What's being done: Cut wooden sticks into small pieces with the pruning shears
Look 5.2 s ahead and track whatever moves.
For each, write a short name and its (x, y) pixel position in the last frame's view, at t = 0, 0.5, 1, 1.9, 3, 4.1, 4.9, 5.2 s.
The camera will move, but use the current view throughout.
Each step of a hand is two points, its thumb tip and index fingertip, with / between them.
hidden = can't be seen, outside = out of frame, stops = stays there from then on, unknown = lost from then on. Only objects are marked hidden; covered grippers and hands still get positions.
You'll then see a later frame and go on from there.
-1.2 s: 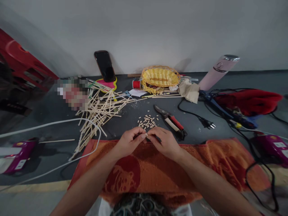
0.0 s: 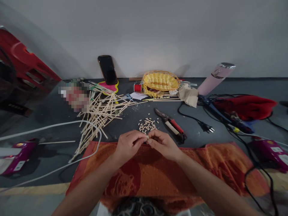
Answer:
small bunch of short wooden stick pieces: (147, 137) (147, 137) (148, 139) (148, 138) (147, 138) (142, 130) (147, 136) (147, 136)
left hand: (145, 139)/(147, 138) (145, 138)/(147, 138) (146, 139)/(148, 140) (146, 139)/(147, 139) (145, 138)/(146, 138) (142, 130)/(141, 132) (146, 137)/(146, 138) (146, 136)/(146, 138)
right hand: (149, 139)/(148, 141) (149, 139)/(149, 141) (151, 138)/(150, 142) (151, 138)/(150, 143) (150, 138)/(148, 143) (163, 125)/(161, 126) (150, 137)/(148, 139) (150, 136)/(148, 139)

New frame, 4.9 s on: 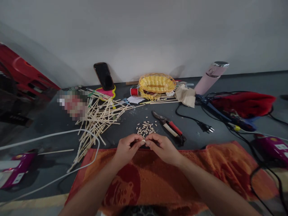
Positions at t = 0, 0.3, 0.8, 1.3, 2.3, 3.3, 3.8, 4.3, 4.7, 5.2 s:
red and white handled pruning shears: (169, 126) (169, 126) (167, 124) (169, 116) (148, 130) (147, 130) (148, 131) (150, 128) (148, 131) (147, 131)
small bunch of short wooden stick pieces: (144, 140) (144, 140) (137, 135) (135, 133) (129, 130) stops
left hand: (143, 141)/(143, 143) (143, 141)/(144, 142) (137, 135)/(137, 138) (136, 134)/(135, 136) (133, 132)/(132, 132) stops
right hand: (147, 141)/(145, 144) (147, 141)/(145, 144) (165, 129)/(167, 125) (166, 123)/(167, 120) (158, 139)/(151, 133) (155, 139)/(149, 134) (155, 139)/(149, 134) (158, 136)/(151, 130) (156, 138)/(149, 132) (154, 139)/(149, 133)

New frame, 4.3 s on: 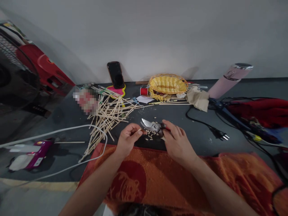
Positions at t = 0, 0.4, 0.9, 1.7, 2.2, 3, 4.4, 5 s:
red and white handled pruning shears: (160, 129) (158, 131) (157, 131) (160, 129) (175, 121) (174, 122) (179, 128) (179, 128)
small bunch of short wooden stick pieces: (140, 130) (138, 129) (138, 130) (141, 131) (140, 128) (144, 128) (148, 132) (152, 138)
left hand: (143, 131)/(141, 131) (143, 132)/(141, 131) (143, 132)/(141, 130) (144, 133)/(141, 133) (142, 130)/(142, 126) (144, 130)/(144, 129) (147, 134)/(149, 133) (151, 139)/(153, 139)
right hand: (167, 137)/(160, 131) (165, 139)/(158, 133) (163, 140)/(157, 134) (167, 137)/(160, 132) (176, 130)/(174, 125) (170, 129)/(164, 124) (165, 127)/(162, 128) (157, 140)/(155, 138)

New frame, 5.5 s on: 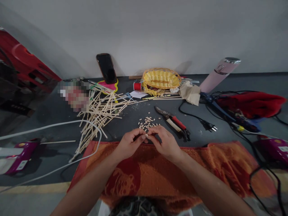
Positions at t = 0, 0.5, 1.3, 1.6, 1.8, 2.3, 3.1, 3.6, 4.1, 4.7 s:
small bunch of short wooden stick pieces: (146, 135) (146, 137) (147, 138) (146, 136) (147, 135) (147, 135) (142, 130) (140, 126) (141, 128) (145, 135)
left hand: (146, 136)/(147, 138) (146, 137)/(147, 140) (146, 137)/(147, 142) (146, 136)/(147, 140) (145, 136)/(147, 139) (146, 137)/(147, 140) (142, 132)/(143, 135) (139, 129)/(140, 131) (140, 130)/(142, 131) (147, 135)/(147, 138)
right hand: (151, 136)/(148, 132) (150, 139)/(147, 136) (152, 137)/(148, 138) (150, 138)/(149, 139) (151, 137)/(149, 137) (150, 137)/(149, 137) (160, 125)/(155, 123) (154, 129)/(150, 127) (149, 130)/(147, 130) (151, 135)/(148, 135)

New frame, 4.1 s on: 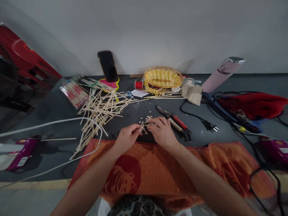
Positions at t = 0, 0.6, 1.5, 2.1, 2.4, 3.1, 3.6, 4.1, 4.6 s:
small bunch of short wooden stick pieces: (142, 127) (146, 134) (148, 135) (148, 138) (148, 135) stops
left hand: (141, 129)/(143, 130) (148, 134)/(148, 137) (147, 136)/(149, 139) (148, 138)/(148, 142) (147, 139)/(148, 134) (146, 138)/(148, 137) stops
right hand: (150, 129)/(148, 129) (152, 134)/(150, 134) (152, 136)/(149, 137) (151, 138)/(152, 142) (152, 134)/(152, 140) (150, 137)/(150, 141) stops

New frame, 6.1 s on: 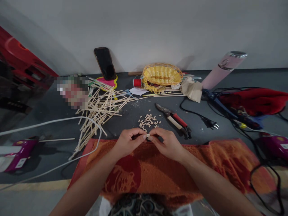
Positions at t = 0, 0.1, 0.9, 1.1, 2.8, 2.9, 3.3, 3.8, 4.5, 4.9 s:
red and white handled pruning shears: (173, 119) (173, 119) (173, 119) (173, 119) hidden hidden (154, 124) (154, 125) (153, 127) (155, 127)
small bunch of short wooden stick pieces: (148, 136) (148, 136) (142, 127) (140, 125) (134, 119) (134, 119) (136, 122) (136, 125) (136, 125) (139, 126)
left hand: (146, 136)/(148, 138) (146, 136)/(148, 138) (142, 129)/(143, 130) (140, 126)/(141, 128) (133, 121)/(136, 121) (133, 121)/(136, 121) (135, 123)/(138, 123) (138, 125)/(140, 128) (138, 126)/(140, 130) (139, 127)/(140, 129)
right hand: (150, 137)/(150, 139) (151, 137)/(150, 139) (155, 130)/(153, 131) (157, 127)/(154, 126) unknown

